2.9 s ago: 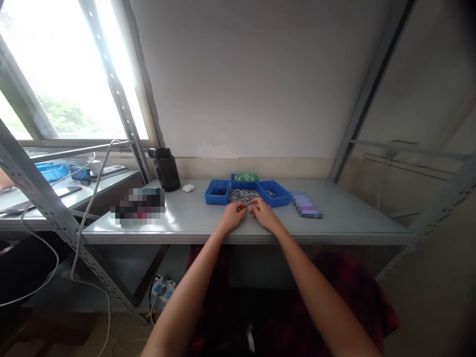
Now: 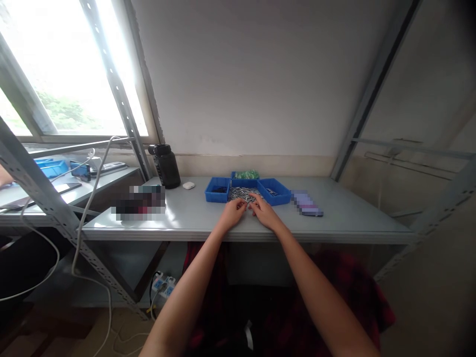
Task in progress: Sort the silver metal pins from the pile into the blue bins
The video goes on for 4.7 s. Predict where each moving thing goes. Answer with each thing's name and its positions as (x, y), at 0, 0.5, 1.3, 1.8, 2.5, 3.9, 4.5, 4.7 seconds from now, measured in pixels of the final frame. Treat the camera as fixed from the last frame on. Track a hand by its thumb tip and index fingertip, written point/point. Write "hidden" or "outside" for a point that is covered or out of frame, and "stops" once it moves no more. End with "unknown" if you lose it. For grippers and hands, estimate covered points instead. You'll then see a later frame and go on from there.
silver metal pin: (248, 202) (248, 201) (248, 203) (249, 204) (249, 202) (253, 201) (257, 199) (264, 193)
right hand: (251, 203)/(247, 195) (251, 203)/(250, 206) (250, 206)/(247, 209) (250, 207)/(247, 209) (251, 205)/(247, 200) (253, 202)/(253, 203) (259, 197)/(257, 198) (263, 194)/(264, 188)

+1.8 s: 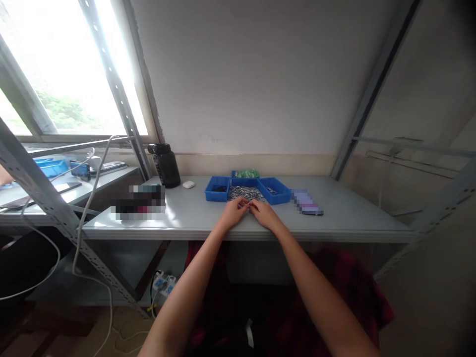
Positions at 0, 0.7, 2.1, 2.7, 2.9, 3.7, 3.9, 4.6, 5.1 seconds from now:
silver metal pin: (248, 203) (249, 201) (252, 200) (257, 198) (263, 192) hidden hidden hidden hidden
left hand: (248, 205)/(249, 205) (246, 206)/(246, 206) (243, 201)/(244, 207) (244, 201)/(245, 205) (244, 202)/(245, 206) (235, 206)/(234, 204) (233, 206)/(235, 204) (246, 203)/(251, 204) (247, 205)/(249, 207)
right hand: (250, 206)/(247, 209) (250, 204)/(246, 199) (253, 201)/(252, 202) (258, 196)/(257, 197) (263, 193)/(264, 187) (249, 206)/(246, 205) (249, 206)/(246, 206) (251, 206)/(246, 202) (252, 204)/(248, 207)

